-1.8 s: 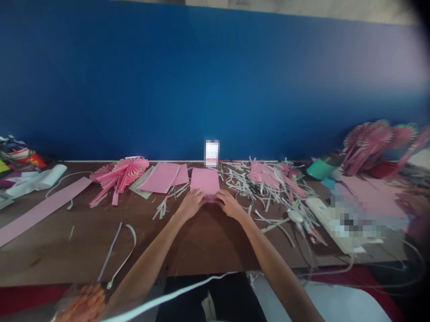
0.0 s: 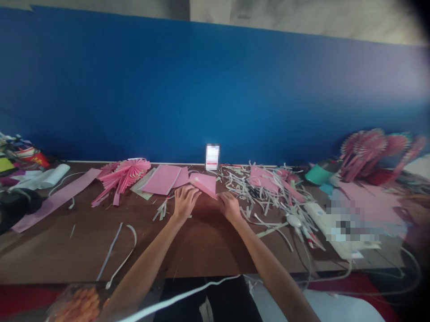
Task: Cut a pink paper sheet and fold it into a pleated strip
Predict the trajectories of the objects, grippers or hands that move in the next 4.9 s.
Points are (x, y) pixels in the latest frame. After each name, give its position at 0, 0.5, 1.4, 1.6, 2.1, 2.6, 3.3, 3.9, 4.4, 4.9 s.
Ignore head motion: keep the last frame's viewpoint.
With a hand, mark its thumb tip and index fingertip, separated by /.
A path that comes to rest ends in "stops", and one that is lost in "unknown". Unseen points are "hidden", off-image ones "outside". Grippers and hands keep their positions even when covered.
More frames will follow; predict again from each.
pink paper sheet with pale edge strips: (204, 184) (214, 187) (208, 185) stops
left hand: (199, 196)/(199, 193) (207, 196)/(208, 198) (204, 202)/(204, 199) (205, 205)/(206, 204) (198, 201)/(200, 201) (204, 204)/(205, 204) (196, 199)/(200, 201) (204, 203)/(207, 203) stops
right hand: (219, 198)/(217, 199) (211, 201)/(209, 202) (219, 202)/(217, 203) (219, 204)/(214, 204) (222, 200)/(219, 201) (217, 204)/(214, 205) (218, 201)/(216, 202) (221, 204)/(212, 203) (218, 204)/(210, 202) (215, 204)/(212, 204)

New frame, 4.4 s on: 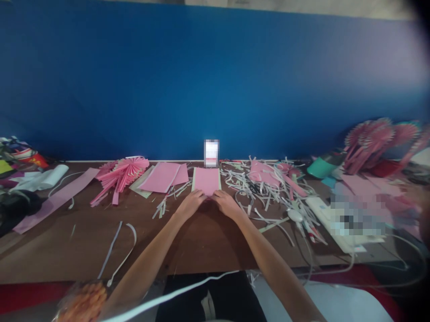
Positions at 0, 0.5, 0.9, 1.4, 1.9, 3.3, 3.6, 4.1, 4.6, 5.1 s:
left hand: (205, 201)/(207, 200) (204, 200)/(205, 201) (204, 200)/(205, 202) (202, 200)/(206, 199) (200, 198)/(205, 194) (204, 201)/(206, 200) (203, 200)/(204, 200) (201, 201)/(205, 201) (193, 198)/(201, 198) (202, 199)/(206, 195)

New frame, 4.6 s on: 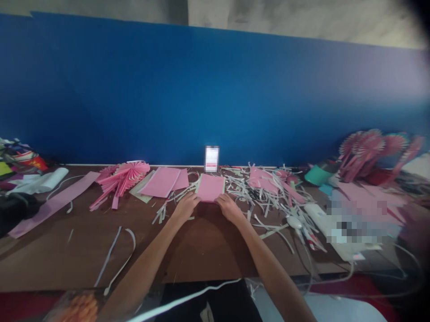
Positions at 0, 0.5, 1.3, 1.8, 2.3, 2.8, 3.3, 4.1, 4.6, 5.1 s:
left hand: (194, 204)/(201, 203) (202, 205)/(207, 201) (200, 205)/(206, 203) (193, 203)/(202, 200) (198, 204)/(205, 200) (200, 204)/(204, 202) (195, 195)/(193, 187) (198, 204)/(205, 199) (206, 210)/(211, 207) (201, 206)/(206, 205)
right hand: (220, 203)/(214, 205) (221, 202)/(215, 203) (219, 206)/(211, 204) (223, 203)/(214, 200) (216, 204)/(209, 201) (219, 205)/(213, 203) (224, 199)/(220, 196) (218, 203)/(216, 199) (213, 211)/(214, 211) (219, 205)/(218, 208)

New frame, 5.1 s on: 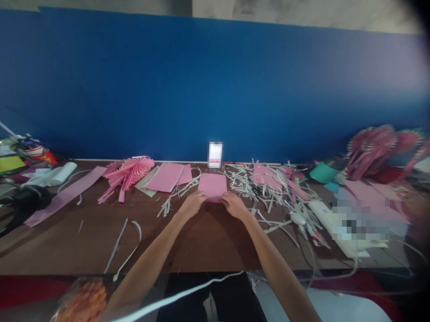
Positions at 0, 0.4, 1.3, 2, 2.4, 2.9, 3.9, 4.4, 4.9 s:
right hand: (222, 200)/(221, 203) (227, 200)/(219, 200) (223, 202)/(220, 203) (222, 199)/(217, 198) (223, 199)/(219, 197) (224, 199)/(221, 200) (223, 201)/(222, 202) (222, 201)/(221, 203) (231, 198)/(224, 196)

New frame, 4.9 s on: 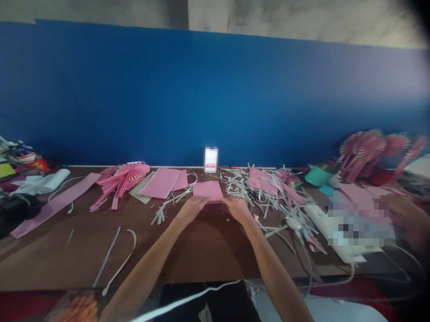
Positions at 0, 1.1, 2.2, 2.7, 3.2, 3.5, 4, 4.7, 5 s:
right hand: (227, 204)/(221, 201) (225, 204)/(218, 199) (225, 197)/(222, 190) (228, 200)/(221, 196) (221, 206)/(217, 208) (222, 204)/(221, 208) (226, 204)/(220, 205) (223, 200)/(217, 198) (220, 202)/(214, 201)

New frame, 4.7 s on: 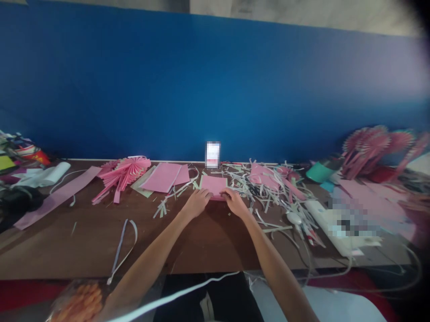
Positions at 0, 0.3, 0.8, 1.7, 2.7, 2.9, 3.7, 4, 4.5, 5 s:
pink paper sheet with pale edge strips: (214, 188) (211, 188) (211, 189) (209, 189) (207, 190) (206, 192) (209, 188) (209, 188) (209, 189) (213, 188)

